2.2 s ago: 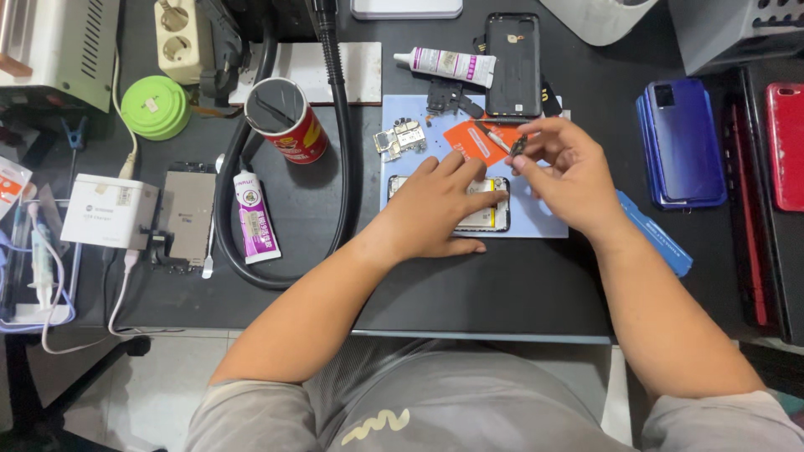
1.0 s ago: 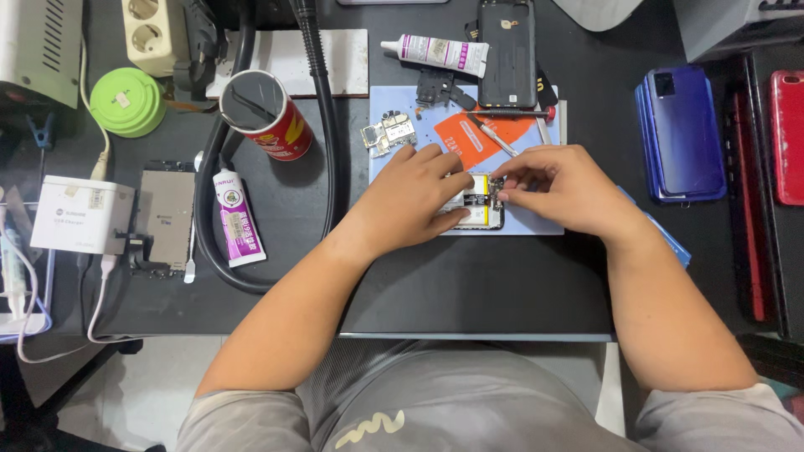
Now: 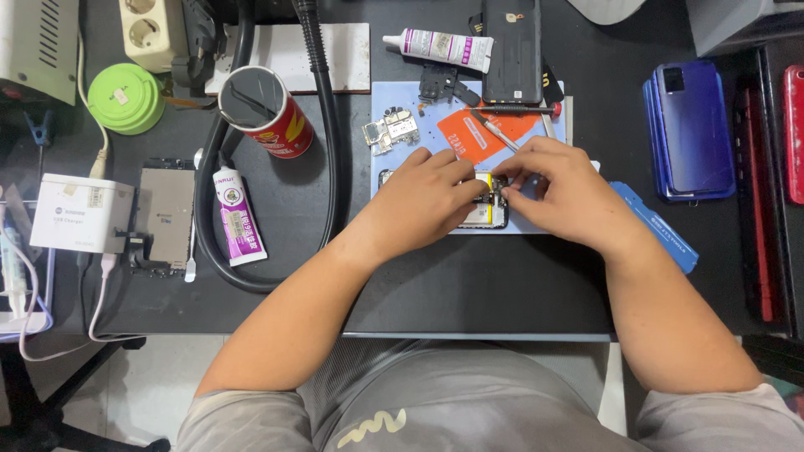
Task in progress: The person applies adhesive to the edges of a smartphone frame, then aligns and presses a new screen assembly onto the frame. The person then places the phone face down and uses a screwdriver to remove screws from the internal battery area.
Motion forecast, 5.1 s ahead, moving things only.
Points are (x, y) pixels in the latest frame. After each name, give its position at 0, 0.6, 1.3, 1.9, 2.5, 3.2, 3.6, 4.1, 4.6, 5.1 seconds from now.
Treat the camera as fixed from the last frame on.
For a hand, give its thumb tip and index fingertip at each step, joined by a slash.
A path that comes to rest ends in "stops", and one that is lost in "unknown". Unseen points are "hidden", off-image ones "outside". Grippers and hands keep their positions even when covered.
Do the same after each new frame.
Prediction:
opened smartphone frame with battery: (445, 200) (445, 200) (445, 200) (445, 200) (445, 200) (445, 200) (445, 200) (445, 200) (440, 191) (432, 181)
black speaker module strip: (466, 94) (466, 94) (466, 94) (466, 94) (466, 94) (466, 94) (468, 93) (460, 80) (510, 157) (489, 177)
left hand: (468, 210)/(480, 192) (476, 219)/(492, 193) (478, 228)/(498, 191) (485, 233)/(495, 191) (483, 236)/(495, 187) (481, 239)/(496, 188) (479, 248)/(500, 190) (476, 251)/(497, 193) (464, 215)/(468, 163) (456, 206)/(459, 161)
right hand: (507, 193)/(497, 174) (507, 195)/(506, 176) (507, 215)/(512, 174) (503, 208)/(507, 183) (520, 200)/(512, 190) (521, 177)/(517, 165) (461, 105)/(477, 82) (469, 95)/(470, 77) (511, 178)/(508, 132) (494, 196)/(481, 154)

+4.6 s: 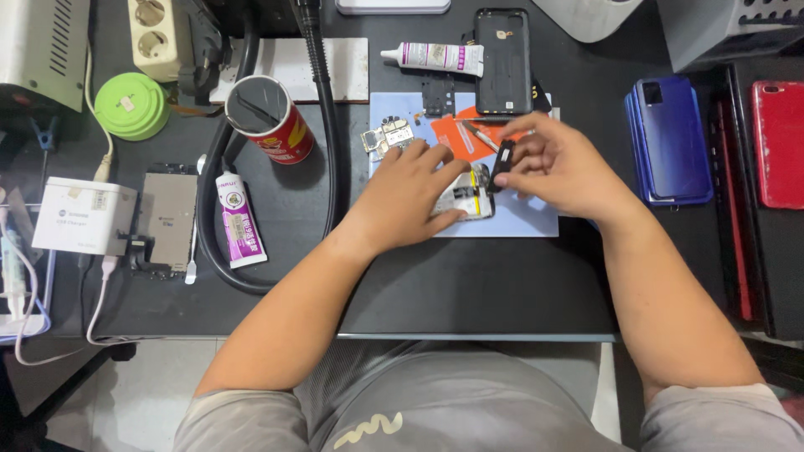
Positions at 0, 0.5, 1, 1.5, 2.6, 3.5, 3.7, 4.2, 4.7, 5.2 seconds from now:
black speaker module strip: (501, 163) (482, 183) (482, 185) (480, 186) (479, 187) (480, 189) (487, 204) stops
red-capped precision screwdriver: (494, 118) (494, 118) (494, 118) (494, 118) (494, 118) (494, 118) (494, 118) (505, 121) (511, 130) (536, 95)
slim silver craft knife: (486, 141) (486, 141) (486, 141) (486, 141) (486, 141) (497, 148) (497, 157) stops
left hand: (458, 218)/(462, 169) (451, 210)/(453, 167) (450, 220)/(453, 168) (451, 221)/(457, 171) (456, 220)/(474, 186) (458, 223)/(479, 195) (462, 235)/(483, 208) (462, 232)/(476, 223) (474, 245)/(473, 231) (404, 156)/(413, 142)
right hand: (502, 183)/(498, 141) (486, 201)/(474, 161) (486, 201)/(477, 164) (482, 203)/(478, 161) (484, 204)/(488, 171) (507, 164)/(515, 159) (502, 168)/(509, 158) (525, 138)/(534, 119) (517, 140)/(516, 131) (542, 114)/(547, 102)

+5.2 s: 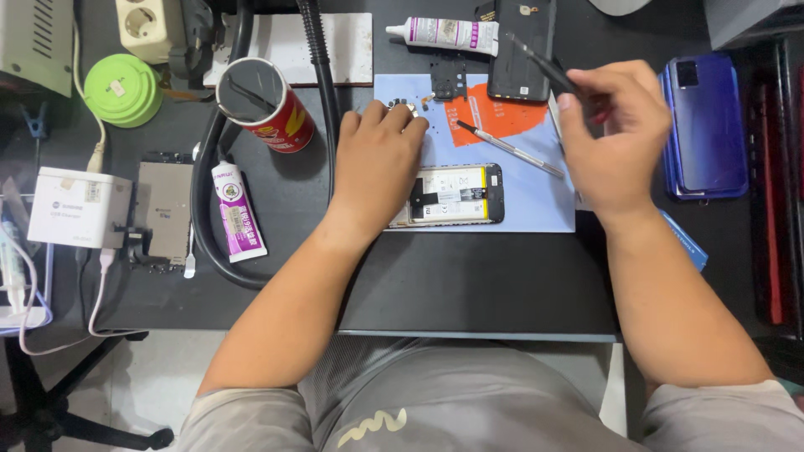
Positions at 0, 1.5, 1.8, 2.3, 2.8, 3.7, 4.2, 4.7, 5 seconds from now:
phone motherboard with silver shields: (400, 110) (380, 84) (441, 123) (436, 146) stops
red-capped precision screwdriver: (559, 78) (563, 95) (581, 95) (574, 92) (567, 96) (543, 124) stops
left hand: (412, 141)/(421, 126) (370, 86)/(365, 89) (432, 120)/(429, 116) (415, 129)/(424, 104) (390, 126)/(391, 122) (471, 161)/(465, 151) (475, 165)/(466, 159) (472, 160)/(463, 157) (472, 156)/(465, 151)
right hand: (565, 96)/(572, 83) (567, 101)/(620, 69) (575, 95)/(639, 66) (571, 95)/(636, 68) (564, 98)/(625, 72) (545, 129)/(607, 92) (534, 136)/(593, 104) stops

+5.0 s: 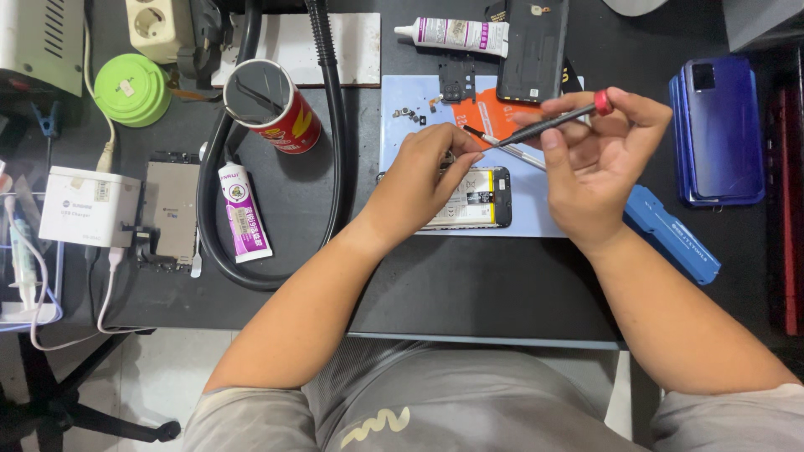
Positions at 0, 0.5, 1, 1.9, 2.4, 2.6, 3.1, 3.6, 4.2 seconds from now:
red-capped precision screwdriver: (546, 126) (549, 126) (587, 116) (551, 139) (535, 146) (539, 144) (544, 147) (532, 149) (523, 156)
left hand: (478, 156)/(471, 151) (491, 165)/(485, 147) (494, 217)/(497, 183) (512, 234)/(495, 203) (508, 234)/(495, 202) (507, 233)/(494, 202) (497, 221)/(500, 200) (502, 225)/(497, 199) (500, 227)/(495, 200)
right hand: (544, 141)/(603, 106) (531, 141)/(610, 102) (564, 134)/(645, 94) (533, 152)/(587, 115) (531, 160)/(566, 132) (536, 156)/(572, 129) (527, 152)/(582, 125) (525, 158)/(562, 125) (513, 171)/(545, 144)

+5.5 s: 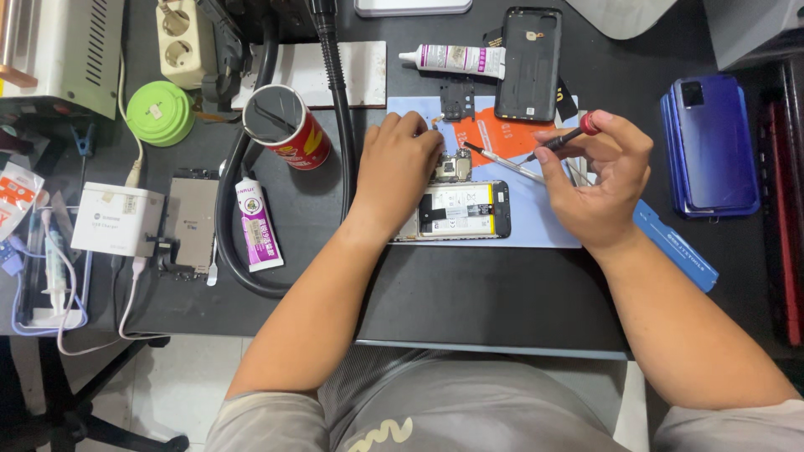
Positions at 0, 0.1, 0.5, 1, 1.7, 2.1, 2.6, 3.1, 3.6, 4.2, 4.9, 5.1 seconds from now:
red-capped precision screwdriver: (558, 142) (559, 142) (553, 147) (556, 145) (554, 148) (556, 147) (553, 149) (559, 150) (557, 174) (561, 166) (535, 185) (535, 186)
left hand: (438, 150)/(438, 143) (423, 148)/(423, 133) (399, 149)/(404, 137) (370, 133)/(380, 114) (418, 129)/(410, 130) (410, 134)/(408, 128) (405, 127)/(405, 126) (467, 167)/(463, 158) (494, 197)/(481, 184) (484, 190)/(477, 180) (498, 235)/(489, 188) (498, 232)/(488, 193)
right hand: (541, 148)/(593, 118) (542, 148)/(595, 119) (536, 152)/(589, 122) (539, 150)/(591, 123) (534, 153)/(590, 122) (536, 152)/(593, 123) (535, 153)/(589, 123) (542, 159)/(600, 132) (536, 184)/(614, 160) (543, 177)/(617, 149) (519, 192)/(567, 167) (518, 194)/(563, 170)

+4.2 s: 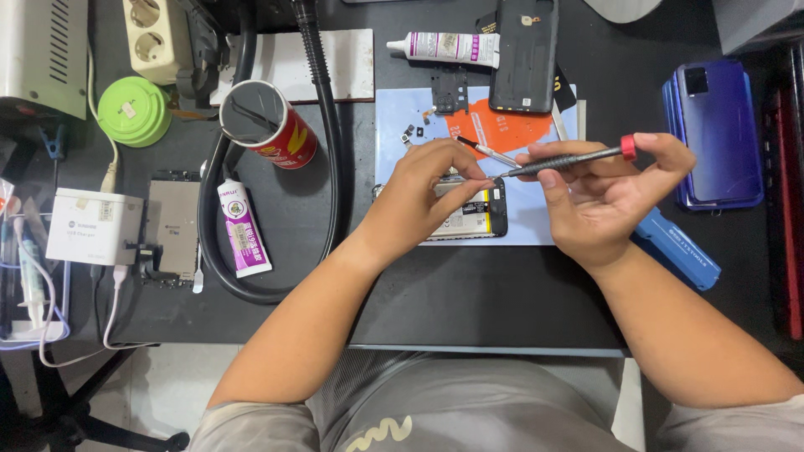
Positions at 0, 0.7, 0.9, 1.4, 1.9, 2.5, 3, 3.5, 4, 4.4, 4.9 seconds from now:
red-capped precision screwdriver: (563, 162) (535, 181) (535, 182) (513, 191) (520, 187) (526, 178) (510, 184) (556, 153) (552, 157) (550, 159) (545, 162)
left hand: (482, 188)/(474, 178) (496, 233)/(487, 184) (497, 230)/(486, 189) (497, 227)/(484, 189) (499, 229)/(484, 188) (499, 227)/(484, 187) (496, 226)/(483, 183) (368, 144)/(378, 134) (411, 146)/(413, 131) (396, 144)/(398, 134) (406, 140)/(397, 142)
right hand: (543, 173)/(623, 144) (518, 188)/(569, 163) (516, 190)/(564, 166) (517, 196)/(539, 177) (503, 191)/(539, 163) (505, 186)/(544, 154) (502, 199)/(528, 170) (541, 167)/(598, 142) (532, 165)/(589, 135) (530, 166)/(585, 133) (530, 166)/(581, 138)

